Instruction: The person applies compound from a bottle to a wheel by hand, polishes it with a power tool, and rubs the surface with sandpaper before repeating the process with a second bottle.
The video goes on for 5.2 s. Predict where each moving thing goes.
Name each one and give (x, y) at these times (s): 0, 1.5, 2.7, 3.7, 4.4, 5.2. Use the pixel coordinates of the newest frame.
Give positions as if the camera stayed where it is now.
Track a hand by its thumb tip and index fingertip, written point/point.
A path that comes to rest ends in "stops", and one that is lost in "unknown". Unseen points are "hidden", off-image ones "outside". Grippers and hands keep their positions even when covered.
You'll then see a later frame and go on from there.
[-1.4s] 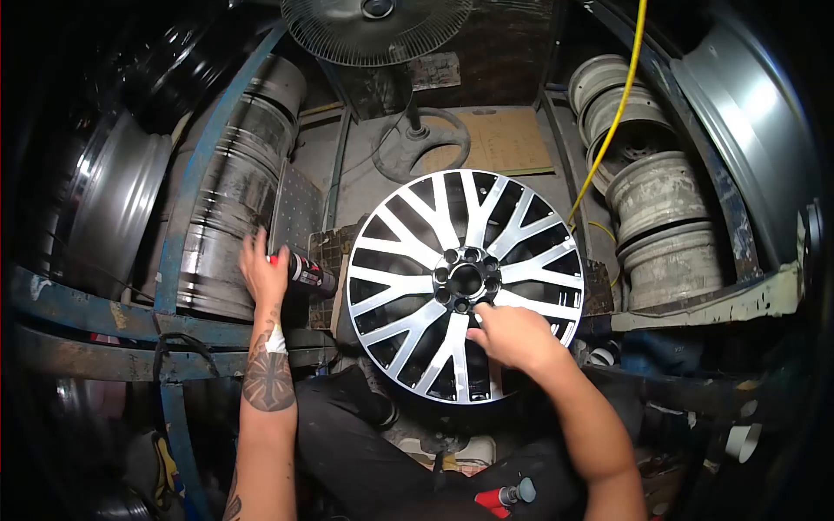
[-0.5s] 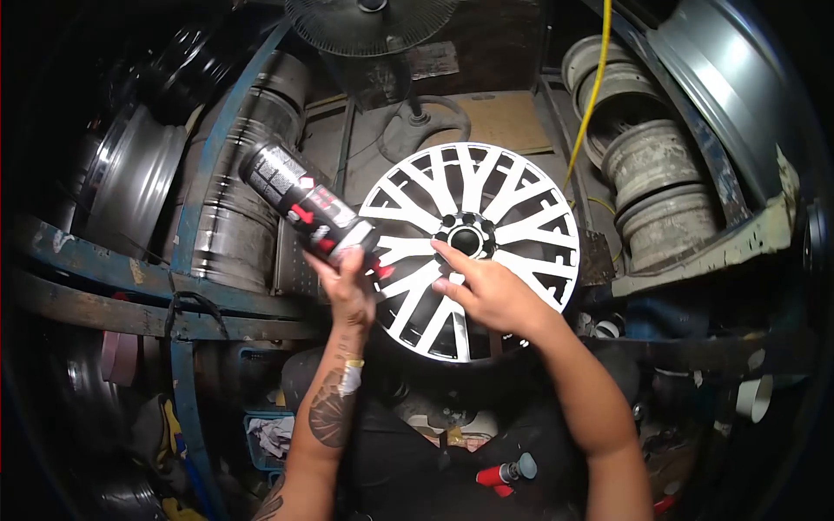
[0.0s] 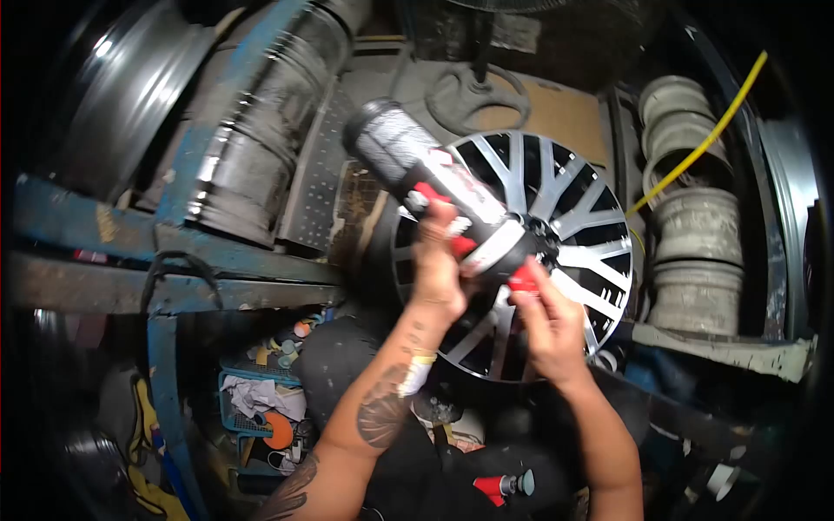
black compound bottle with red cap: (440, 193) (383, 190) (412, 192) (400, 201) (393, 205) (399, 209)
left hand: (428, 203)/(460, 194) (360, 187)/(401, 179) (440, 208)/(431, 185) (359, 182)/(410, 177) (363, 182)/(393, 175) (364, 184)/(397, 178)
right hand: (520, 296)/(528, 255) (519, 318)/(477, 290) (499, 325)/(513, 290) (516, 315)/(471, 293) (485, 332)/(507, 290) (489, 351)/(496, 307)

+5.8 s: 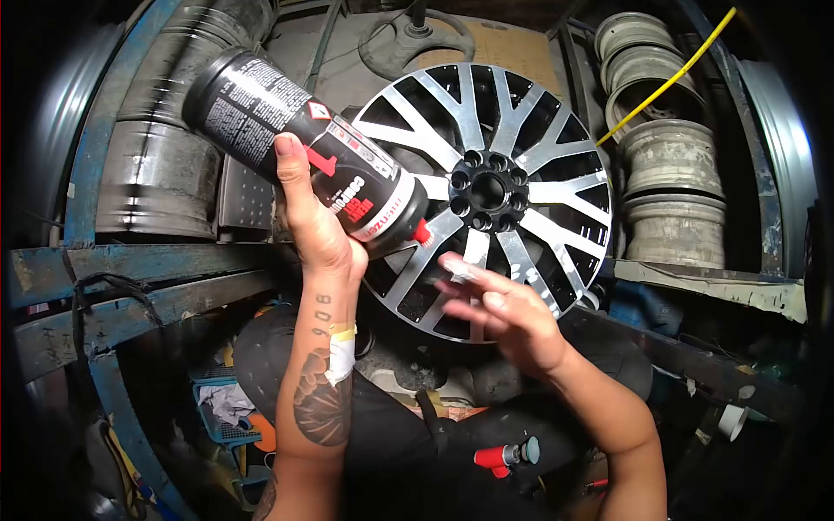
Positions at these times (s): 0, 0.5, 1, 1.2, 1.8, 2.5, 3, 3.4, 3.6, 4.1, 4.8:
black compound bottle with red cap: (308, 154) (305, 176) (313, 164) (320, 165) (304, 177) (263, 171) (274, 196) (265, 173) stops
red and black air polisher with green pad: (500, 460) (500, 460) (500, 460) (500, 460) (500, 460) (500, 460) (500, 460) (500, 460) (500, 460) (510, 459) (501, 342)
left hand: (271, 138)/(312, 120) (249, 157)/(298, 139) (251, 150)/(310, 131) (256, 148)/(319, 129) (244, 163)/(295, 142) (222, 153)/(272, 144) (264, 178)/(256, 161) (253, 107)/(245, 112) (272, 81)/(265, 88) (520, 472)/(516, 451) (516, 309)/(514, 291)
right hand: (489, 305)/(452, 256) (453, 330)/(453, 280) (483, 292)/(421, 265) (489, 299)/(424, 274) (461, 322)/(462, 277) (495, 288)/(519, 219) (483, 327)/(502, 244) (498, 295)/(522, 202) (523, 273)/(531, 204) (563, 252)/(575, 192) (519, 303)/(519, 268)

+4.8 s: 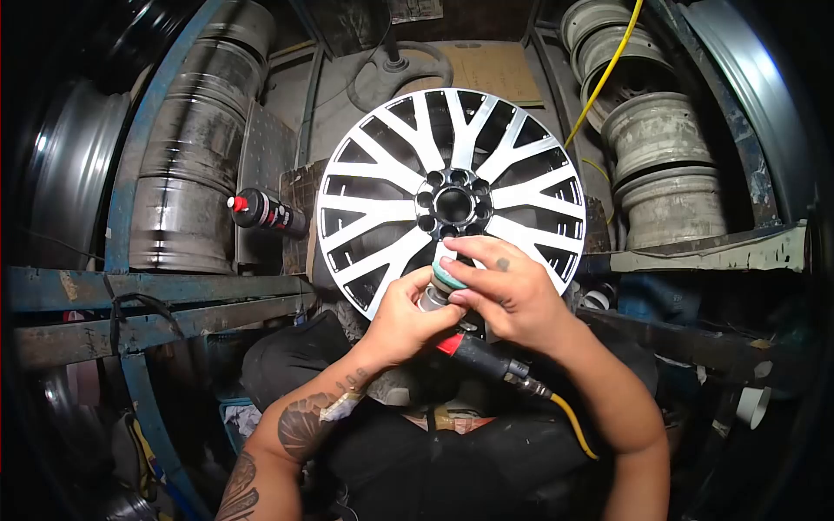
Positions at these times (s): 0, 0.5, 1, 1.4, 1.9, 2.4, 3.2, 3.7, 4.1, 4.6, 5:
red and black air polisher with green pad: (453, 339) (456, 259) (467, 234) (458, 229) (458, 229) (459, 212) (570, 160) (542, 146) (525, 157) (452, 224) (461, 228)
left hand: (461, 306)/(461, 290) (415, 201)/(466, 249) (487, 232)/(497, 257) (489, 225)/(498, 246) (486, 220)/(499, 244) (484, 217)/(485, 225) (540, 246)/(530, 239) (523, 239)/(503, 227) (531, 256)/(489, 210) (474, 213)/(487, 226) (473, 222)/(489, 237)
right hand: (454, 298)/(444, 265) (459, 313)/(473, 262) (471, 255)/(476, 276) (459, 247)/(467, 265) (459, 245)/(465, 262) (451, 222)/(457, 238) (564, 158)/(555, 157) (540, 146)/(530, 148) (515, 166)/(538, 142) (444, 222)/(451, 207) (449, 230)/(458, 206)

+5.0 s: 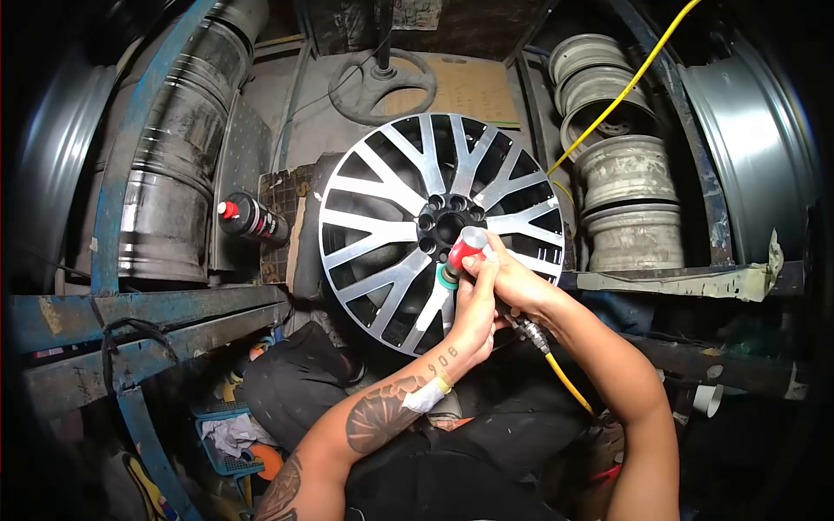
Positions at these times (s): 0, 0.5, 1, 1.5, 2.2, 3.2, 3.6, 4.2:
red and black air polisher with green pad: (469, 255) (465, 252) (463, 245) (459, 247) (465, 251) (463, 259) (456, 265) (454, 262)
left hand: (486, 253)/(492, 264) (480, 249)/(485, 253) (481, 241)/(484, 251) (481, 251)/(487, 255) (488, 251)/(493, 261) (476, 266)/(481, 259) (474, 275)/(471, 258) (473, 275)/(476, 263)
right hand: (462, 257)/(463, 233) (458, 254)/(461, 231) (458, 246)/(460, 237) (451, 257)/(454, 229) (459, 256)/(461, 233) (454, 272)/(455, 234) (454, 283)/(456, 237) (451, 284)/(455, 240)

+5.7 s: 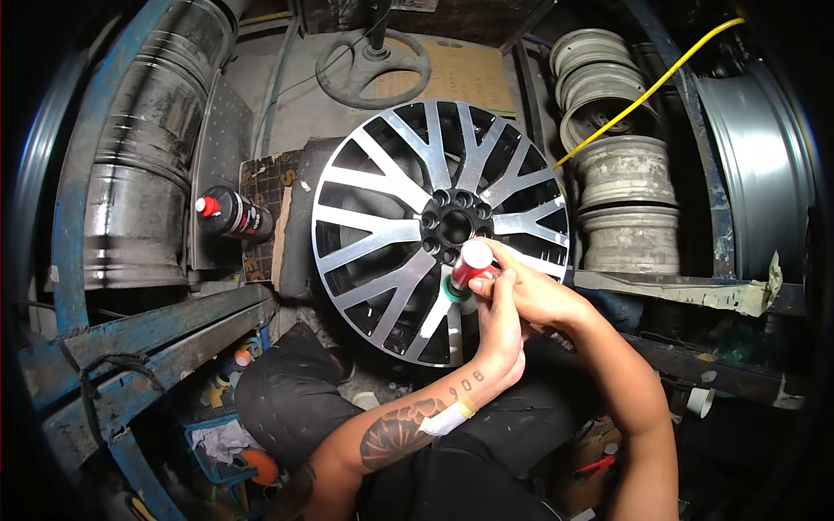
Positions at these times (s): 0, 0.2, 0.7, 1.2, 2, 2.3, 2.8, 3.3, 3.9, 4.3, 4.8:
left hand: (498, 269)/(502, 272) (494, 268)/(496, 270) (497, 271)/(497, 266) (500, 276)/(496, 270) (491, 276)/(485, 268) (498, 282)/(503, 273) (495, 277)/(499, 269) (494, 280)/(490, 269) (494, 277)/(491, 266) (502, 280)/(504, 275) (496, 280)/(495, 269)

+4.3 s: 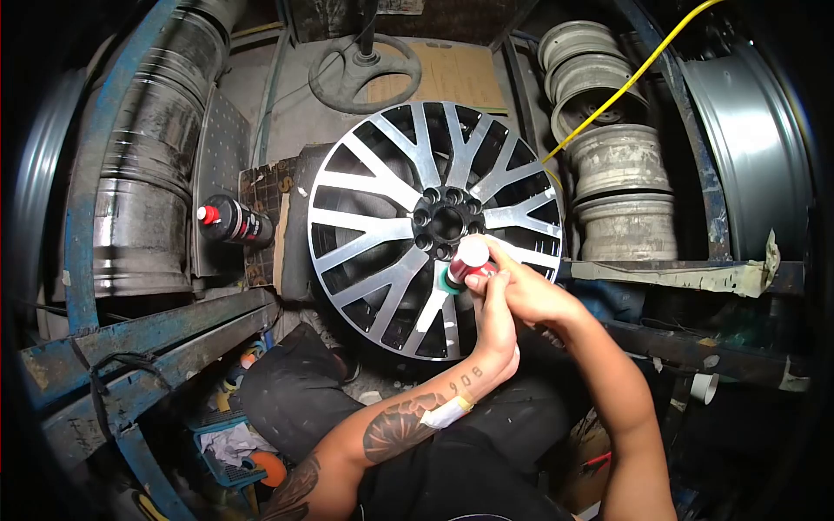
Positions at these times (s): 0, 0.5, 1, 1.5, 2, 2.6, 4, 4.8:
red and black air polisher with green pad: (470, 264) (468, 264) (471, 279) (466, 286) (479, 294) (575, 287) (488, 275) (464, 283)
left hand: (493, 272)/(496, 268) (486, 272)/(487, 262) (500, 283)/(513, 293) (494, 296)/(503, 293) (505, 316)/(502, 296) (527, 353)/(519, 341) (508, 355)/(486, 346) (506, 365)/(493, 362)
right hand: (466, 277)/(465, 240) (463, 281)/(460, 242) (466, 294)/(463, 263) (459, 304)/(467, 257) (473, 310)/(483, 263) (580, 293)/(597, 267) (484, 287)/(491, 250) (458, 301)/(466, 262)

